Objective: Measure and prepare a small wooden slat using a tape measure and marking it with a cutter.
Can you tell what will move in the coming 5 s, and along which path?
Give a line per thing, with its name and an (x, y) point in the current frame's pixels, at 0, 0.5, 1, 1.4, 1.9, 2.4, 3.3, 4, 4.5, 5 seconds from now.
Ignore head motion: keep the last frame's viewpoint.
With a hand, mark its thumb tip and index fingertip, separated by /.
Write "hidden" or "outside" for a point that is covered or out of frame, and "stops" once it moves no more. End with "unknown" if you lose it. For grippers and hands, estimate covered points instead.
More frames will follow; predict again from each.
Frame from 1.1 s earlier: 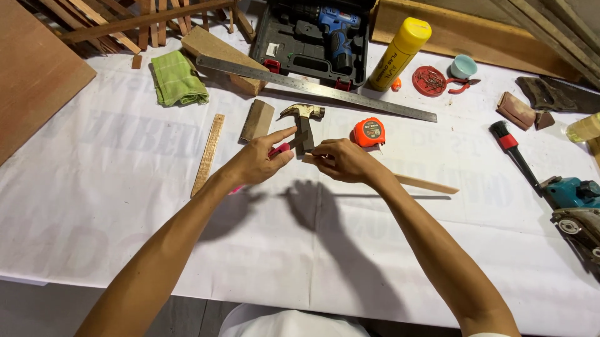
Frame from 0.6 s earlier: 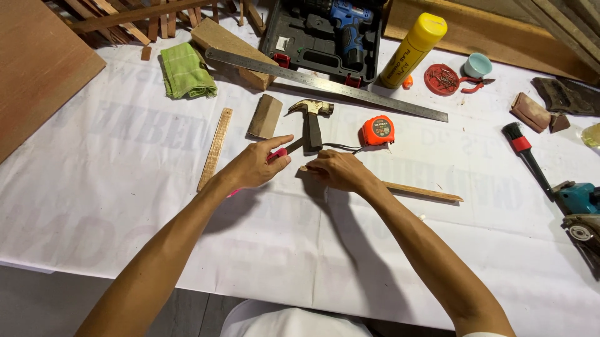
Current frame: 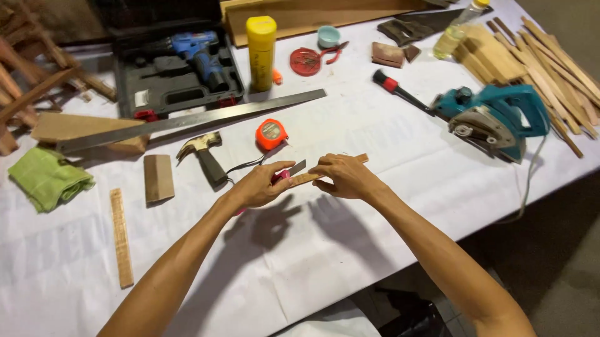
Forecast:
long thin wooden slat: (300, 180) (294, 182) (294, 182) (294, 182) (294, 182) (294, 182) (287, 186) (295, 180) stops
pink utility cutter: (272, 183) (331, 177) (340, 135) (340, 120) stops
left hand: (292, 182)/(292, 163) (352, 180)/(340, 182) (364, 135)/(360, 125) (361, 119)/(362, 108) (359, 116)/(356, 115) (358, 132)/(356, 115) (284, 176)/(273, 181) (262, 140)/(248, 126) (267, 138)/(250, 130) (270, 107)/(273, 123)
right hand: (317, 183)/(312, 174) (369, 192)/(362, 160) (380, 151)/(372, 118) (379, 133)/(367, 106) (373, 133)/(367, 107) (363, 141)/(367, 113) (317, 169)/(326, 165) (284, 141)/(278, 121) (282, 140)/(266, 111) (297, 137)/(281, 108)

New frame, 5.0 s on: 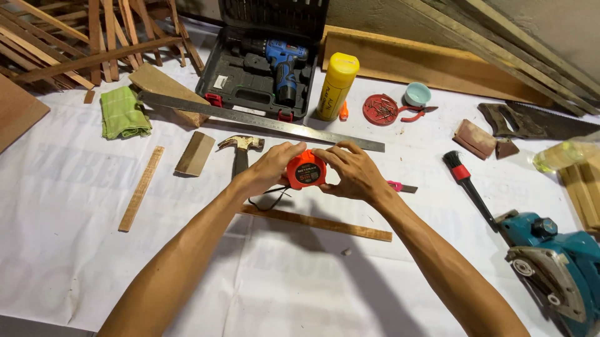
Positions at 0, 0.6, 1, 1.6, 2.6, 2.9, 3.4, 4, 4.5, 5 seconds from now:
orange tape measure: (306, 170) (365, 211) (390, 214) (330, 202) (333, 209) (334, 210) (337, 210) (336, 210) (381, 224) (396, 225)
left hand: (305, 143)/(306, 157) (387, 197)/(384, 211) (416, 214)/(403, 214) (348, 209)/(339, 214) (350, 220)/(335, 226) (348, 220)/(333, 226) (349, 220)/(337, 214) (348, 220)/(335, 224) (348, 228)/(343, 220) (392, 242)/(400, 219)
right hand: (319, 182)/(313, 150) (387, 213)/(383, 202) (413, 212)/(403, 212) (348, 205)/(348, 206) (397, 227)/(400, 227) (397, 229)/(397, 227) (396, 240)/(399, 226) (396, 240)/(400, 226) (402, 239)/(402, 226) (401, 246)/(407, 238)

